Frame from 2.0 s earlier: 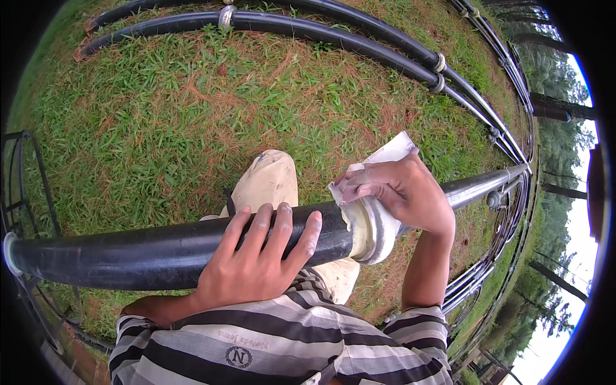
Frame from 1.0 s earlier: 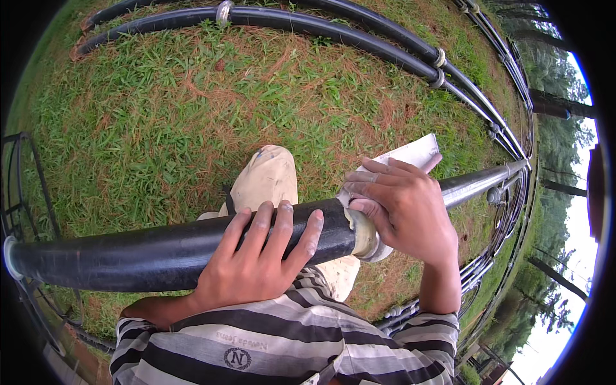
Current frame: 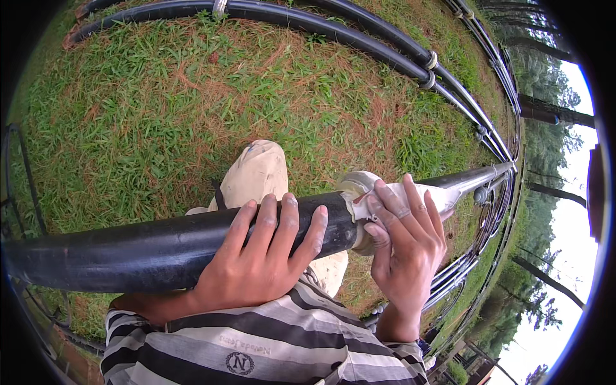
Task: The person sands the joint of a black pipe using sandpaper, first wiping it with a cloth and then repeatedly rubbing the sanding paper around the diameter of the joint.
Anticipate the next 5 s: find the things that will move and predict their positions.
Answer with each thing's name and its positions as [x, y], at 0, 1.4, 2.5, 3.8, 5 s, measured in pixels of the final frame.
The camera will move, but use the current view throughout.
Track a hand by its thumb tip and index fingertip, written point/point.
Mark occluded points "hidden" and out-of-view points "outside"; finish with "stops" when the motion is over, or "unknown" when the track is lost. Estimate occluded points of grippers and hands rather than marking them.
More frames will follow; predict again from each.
reddish sandpaper with white backing: [397, 200] [388, 201] [394, 242] [340, 235] [319, 236]
left hand: [294, 237]/[314, 210] [298, 242]/[313, 213] [284, 250]/[314, 209] [339, 209]/[341, 197] [313, 211]/[325, 205]
right hand: [372, 220]/[375, 201] [371, 212]/[378, 195] [389, 248]/[402, 228] [328, 248]/[363, 245] [330, 250]/[346, 251]

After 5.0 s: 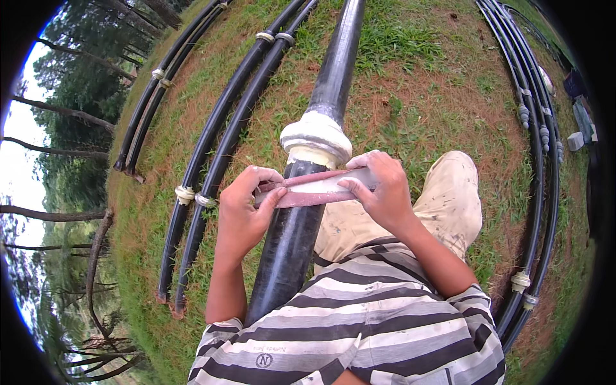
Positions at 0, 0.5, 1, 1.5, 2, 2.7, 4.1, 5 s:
reddish sandpaper with white backing: [316, 188] [319, 189] [320, 189] [318, 195] [317, 195] [319, 204] [306, 203] [305, 202]
left hand: [283, 190]/[279, 182] [282, 181]/[278, 173] [271, 172]/[270, 179] [289, 196]/[278, 181] [280, 183]/[274, 180] [299, 197]/[294, 187] [263, 196]/[259, 187] [262, 196]/[260, 187]
right hand: [347, 179]/[354, 164] [356, 176]/[358, 174] [366, 165]/[366, 178] [362, 174]/[363, 177] [358, 179]/[359, 179] [351, 189]/[352, 186] [352, 184]/[352, 185] [354, 186]/[349, 179]

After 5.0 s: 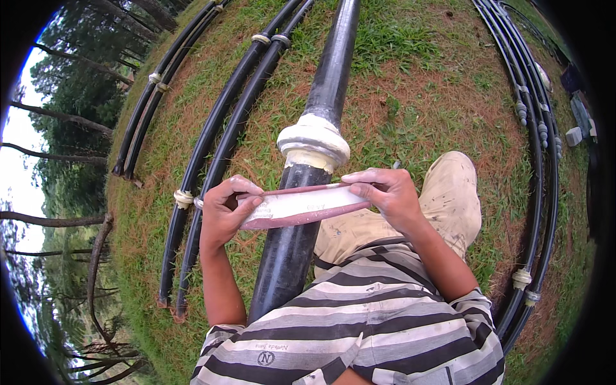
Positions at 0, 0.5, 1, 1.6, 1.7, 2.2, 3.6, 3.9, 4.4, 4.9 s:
reddish sandpaper with white backing: [304, 205] [303, 208] [303, 212] [301, 217] [301, 216] [300, 217] [302, 202] [302, 201] [317, 154] [317, 145]
left hand: [261, 200]/[259, 191] [263, 209]/[259, 201] [264, 206]/[261, 199] [263, 219]/[258, 210] [263, 218]/[257, 210] [263, 219]/[256, 212] [264, 210]/[253, 201] [265, 201]/[254, 192] [277, 148]/[272, 143] [285, 131]/[280, 131]
right hand: [353, 188]/[348, 181] [353, 197]/[346, 190] [352, 200]/[343, 190] [350, 202]/[344, 194] [351, 204]/[345, 197] [350, 208]/[339, 198] [346, 202]/[341, 193] [346, 208]/[341, 199] [361, 171]/[364, 158] [364, 164]/[369, 158]

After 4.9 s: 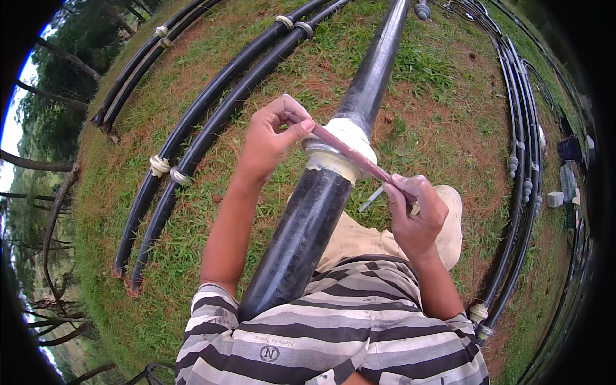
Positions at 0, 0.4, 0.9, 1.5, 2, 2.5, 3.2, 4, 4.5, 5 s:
reddish sandpaper with white backing: [348, 152] [363, 158] [355, 156] [357, 161] [340, 139] [365, 146] [350, 152] [357, 131] [366, 175] [358, 139]
left hand: [317, 126]/[309, 124] [332, 124]/[325, 118] [327, 116]/[326, 111] [327, 118]/[326, 113] [318, 108]/[319, 106] [331, 110]/[330, 113] [328, 108]/[324, 114] [344, 90]/[331, 97] [369, 121]/[353, 118] [354, 104]/[341, 97]
right hand: [391, 185]/[399, 181] [391, 197]/[397, 193] [383, 196]/[385, 192] [381, 205]/[382, 201] [370, 186]/[374, 184] [378, 189]/[385, 188] [371, 200]/[378, 193] [369, 189]/[370, 193] [366, 214]/[369, 217] [359, 195]/[362, 197]

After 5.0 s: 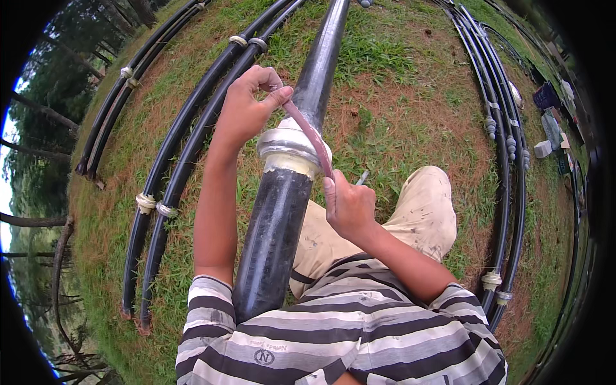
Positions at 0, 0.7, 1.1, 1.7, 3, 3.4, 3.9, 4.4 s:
reddish sandpaper with white backing: [313, 136] [314, 134] [326, 150] [304, 136] [314, 141] [320, 134] [325, 156] [312, 138]
left hand: [299, 104]/[286, 100] [297, 100]/[285, 97] [307, 111]/[292, 112] [285, 102]/[275, 106] [302, 106]/[285, 103] [302, 101]/[288, 100] [304, 114]/[289, 111] [274, 114]/[265, 123]
right hand: [329, 190]/[333, 191] [331, 187]/[338, 190] [336, 197]/[344, 200] [327, 186]/[335, 188] [332, 190]/[338, 193] [339, 183]/[342, 184] [336, 197]/[336, 198] [341, 178]/[344, 185]

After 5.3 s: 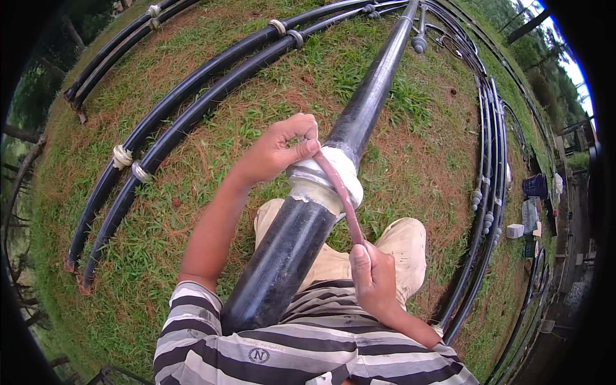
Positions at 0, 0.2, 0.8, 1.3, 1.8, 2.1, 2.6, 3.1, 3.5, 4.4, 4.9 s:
reddish sandpaper with white backing: [342, 192] [322, 165] [346, 170] [330, 158] [337, 171] [324, 158] [339, 167] [333, 165] [323, 166] [331, 189] [328, 165]
left hand: [316, 142]/[303, 149] [292, 131]/[283, 144] [314, 138]/[304, 153] [301, 143]/[308, 160] [297, 137]/[302, 156] [298, 136]/[304, 150] [306, 135]/[311, 149] [304, 137]/[305, 150] [295, 143]/[292, 157] [302, 141]/[299, 157] [302, 135]/[302, 150]
right hand: [353, 241]/[351, 256] [341, 207]/[344, 226] [355, 209]/[356, 233] [344, 194]/[350, 226] [353, 219]/[354, 237] [341, 198]/[352, 222] [351, 211]/[360, 237] [347, 208]/[356, 230] [349, 210]/[353, 228] [358, 237]/[364, 254] [342, 202]/[355, 228]

